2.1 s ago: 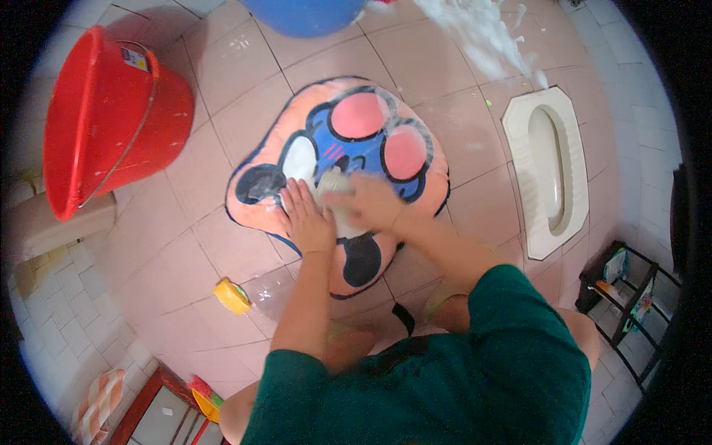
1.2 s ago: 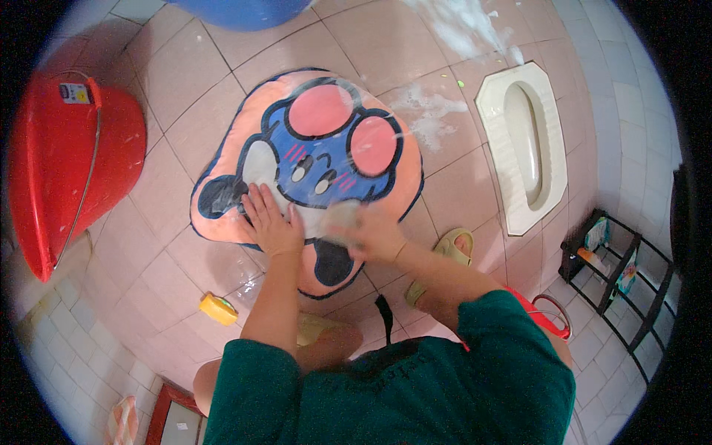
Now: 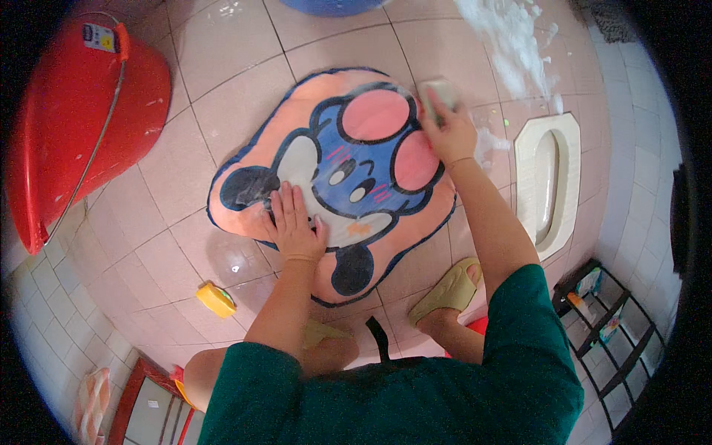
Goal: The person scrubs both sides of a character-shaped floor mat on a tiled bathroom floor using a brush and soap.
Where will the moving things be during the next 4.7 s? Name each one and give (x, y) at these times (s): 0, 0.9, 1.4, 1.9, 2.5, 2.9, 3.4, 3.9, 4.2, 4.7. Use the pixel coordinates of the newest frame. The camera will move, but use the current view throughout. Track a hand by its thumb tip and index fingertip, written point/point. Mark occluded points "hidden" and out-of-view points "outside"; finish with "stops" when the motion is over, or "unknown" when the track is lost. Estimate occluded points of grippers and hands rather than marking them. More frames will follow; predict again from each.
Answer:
cartoon character floor mat: (337, 180) (331, 187) (331, 182) (338, 182) (342, 205) (470, 223) (412, 176) (404, 169) (382, 184) (380, 186)
white scrub brush with red bristles: (438, 98) (347, 71) (389, 88) (452, 123) (403, 244) (554, 288) (364, 286) (322, 192) (496, 116) (438, 81)
left hand: (314, 218)/(294, 186) (318, 221)/(301, 189) (315, 221)/(302, 187) (317, 215)/(304, 184) (369, 121)/(394, 100) (478, 86)/(498, 77) (312, 166)/(311, 161) (325, 209)/(318, 214) (305, 226)/(292, 230) (295, 199)/(285, 201)
right hand: (418, 122)/(421, 91) (336, 95)/(336, 74) (383, 115)/(377, 84) (443, 139)/(466, 112) (414, 265)/(415, 222) (516, 324)/(557, 252) (365, 315)/(366, 274) (324, 213)/(318, 182) (470, 122)/(484, 102) (413, 99)/(420, 74)

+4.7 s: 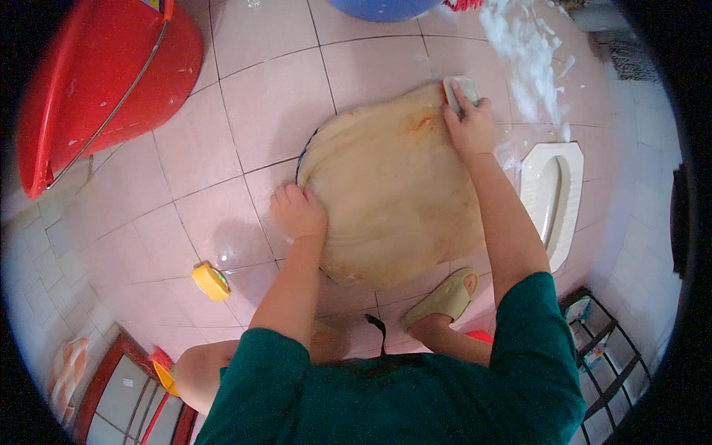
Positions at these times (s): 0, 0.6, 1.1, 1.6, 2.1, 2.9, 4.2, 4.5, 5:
cartoon character floor mat: (392, 187) (389, 183) (391, 185) (387, 165) (386, 160) (393, 162) (383, 155) stops
white scrub brush with red bristles: (461, 95) (419, 89) (429, 122) (472, 102) (457, 159) (325, 223) (475, 144) (369, 176) (335, 132)
left hand: (307, 188)/(297, 190) (306, 187)/(298, 188) (306, 185)/(297, 188) (300, 143)/(288, 152) (295, 173)/(291, 183) (311, 200)/(314, 209) (336, 168)/(319, 139) (325, 174)/(310, 145) (326, 176)/(313, 145)
right hand: (435, 108)/(445, 85) (402, 105)/(414, 84) (401, 152)/(417, 125) (456, 109)/(469, 88) (445, 184)/(451, 157) (329, 242)/(332, 213) (465, 159)/(478, 139) (374, 205)/(371, 177) (350, 158)/(341, 131)

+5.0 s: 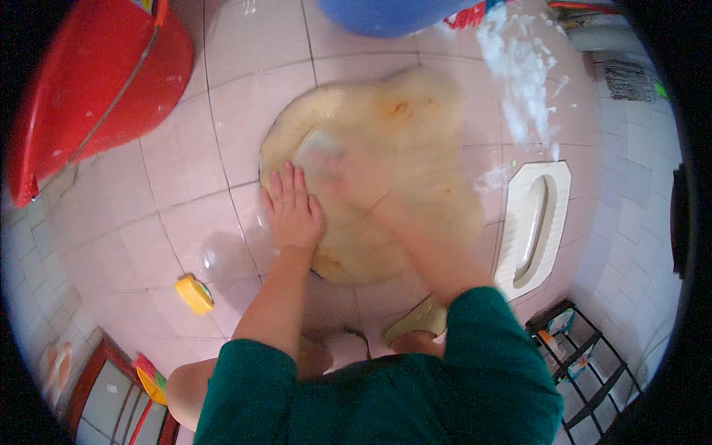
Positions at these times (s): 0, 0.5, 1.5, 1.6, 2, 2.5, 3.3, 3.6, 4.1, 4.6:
cartoon character floor mat: (373, 176) (376, 177) (378, 180) (375, 181) (369, 179) (344, 141) (370, 187) (329, 188) (352, 176) (358, 181)
white scrub brush with red bristles: (320, 150) (301, 126) (361, 136) (440, 105) (435, 136) (448, 213) (275, 242) (164, 226) (166, 256) (166, 256)
left hand: (310, 193)/(298, 162) (315, 198)/(308, 164) (315, 200)/(310, 168) (314, 197)/(306, 165) (310, 179)/(287, 162) (315, 198)/(321, 182) (298, 205)/(294, 175) (162, 211)/(158, 203) (333, 174)/(305, 145) (348, 177)/(334, 175)
right hand: (335, 176)/(327, 149) (319, 153)/(308, 128) (376, 154)/(382, 120) (428, 124)/(447, 93) (421, 157)/(446, 132) (422, 239)/(452, 172) (281, 267)/(285, 211) (371, 183)/(400, 144) (361, 165)/(380, 132) (366, 168)/(369, 156)

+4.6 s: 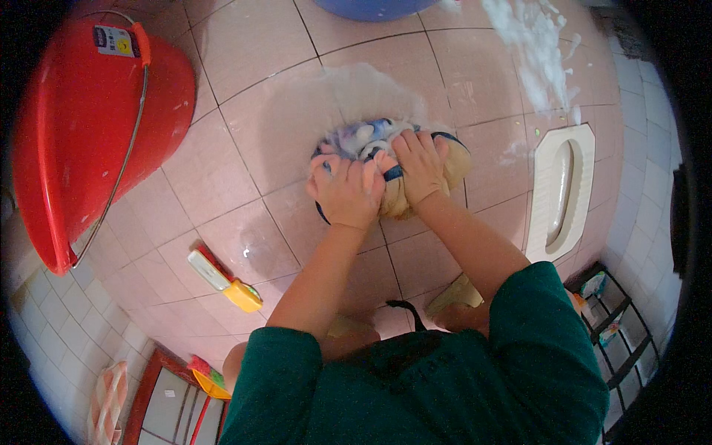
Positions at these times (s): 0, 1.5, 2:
cartoon character floor mat: (386, 169) (378, 197) (377, 200)
left hand: (375, 168)/(361, 168) (369, 206)/(366, 190) (359, 176)/(356, 181)
right hand: (391, 155)/(393, 143) (376, 200)/(378, 193) (362, 168)/(374, 173)

